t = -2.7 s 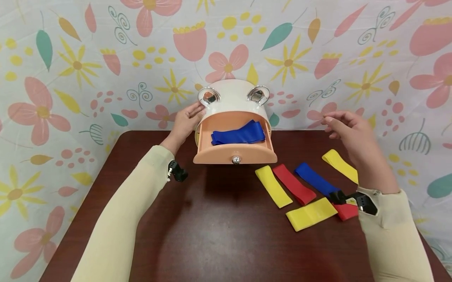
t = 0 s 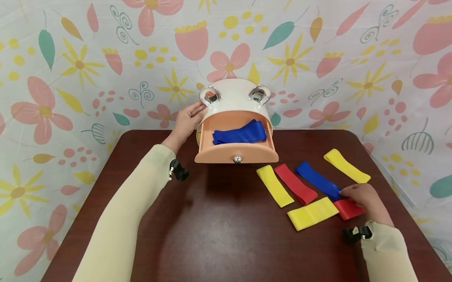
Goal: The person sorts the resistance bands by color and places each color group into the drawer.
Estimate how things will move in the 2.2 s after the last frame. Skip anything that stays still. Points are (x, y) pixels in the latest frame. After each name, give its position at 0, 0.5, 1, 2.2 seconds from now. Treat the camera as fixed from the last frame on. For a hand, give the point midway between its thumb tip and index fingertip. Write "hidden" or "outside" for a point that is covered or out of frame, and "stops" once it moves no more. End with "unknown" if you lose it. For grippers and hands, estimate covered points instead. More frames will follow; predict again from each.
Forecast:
blue resistance band: hidden hidden (322, 178) (329, 156)

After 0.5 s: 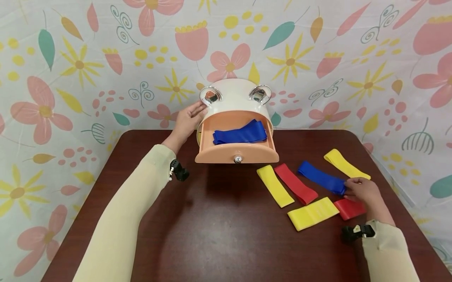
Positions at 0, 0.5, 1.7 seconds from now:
blue resistance band: hidden (322, 178) (329, 156)

